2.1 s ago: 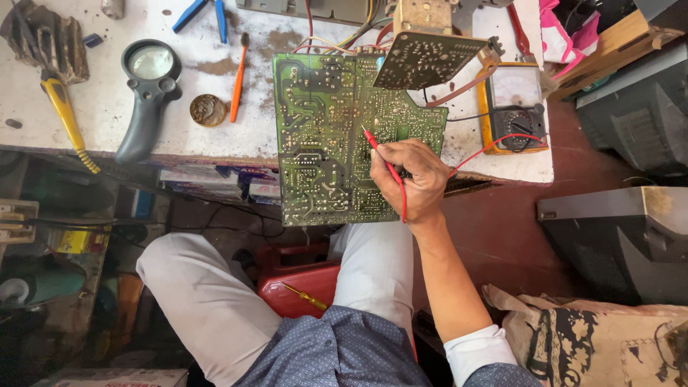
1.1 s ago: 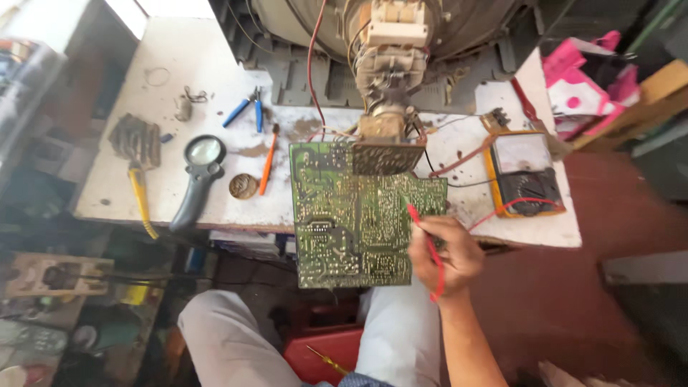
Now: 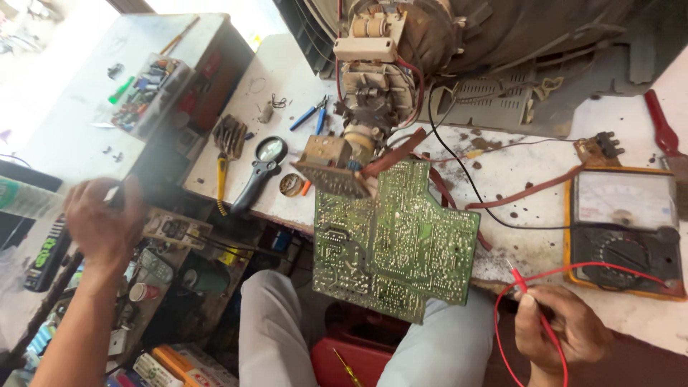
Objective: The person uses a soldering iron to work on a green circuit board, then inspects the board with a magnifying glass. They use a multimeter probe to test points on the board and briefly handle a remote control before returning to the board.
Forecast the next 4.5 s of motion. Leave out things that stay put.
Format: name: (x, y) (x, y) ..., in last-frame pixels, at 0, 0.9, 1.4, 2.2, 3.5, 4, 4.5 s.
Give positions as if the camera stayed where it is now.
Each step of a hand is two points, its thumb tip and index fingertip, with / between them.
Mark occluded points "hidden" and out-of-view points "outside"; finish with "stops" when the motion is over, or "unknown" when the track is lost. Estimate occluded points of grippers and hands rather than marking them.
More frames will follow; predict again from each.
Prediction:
red multimeter probe with lead: (529, 296) (525, 277) (547, 287) (619, 332) outside outside (582, 280)
left hand: (129, 180)/(123, 189) (336, 228)/(383, 137) (212, 215)/(202, 189) (165, 183)/(160, 193) unknown
right hand: (528, 299)/(541, 292) (529, 278)/(537, 276) (544, 282)/(552, 282) (620, 330)/(630, 326) outside outside (585, 298)/(588, 286)

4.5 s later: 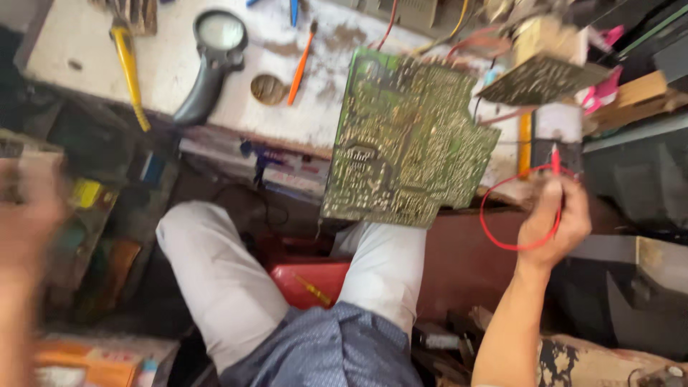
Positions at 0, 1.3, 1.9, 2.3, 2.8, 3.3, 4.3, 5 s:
large green circuit board: (400, 140) (386, 176) (383, 165) (386, 118) stops
red multimeter probe with lead: (557, 174) (493, 176) (489, 175) (493, 143) (511, 167) (463, 242) hidden hidden
right hand: (557, 185)/(552, 178) (478, 189)/(483, 181) (479, 184)/(481, 173) (481, 143)/(482, 132) (500, 170)/(501, 161) (490, 267)/(501, 237) (472, 163)/(455, 141) (461, 169)/(442, 135)

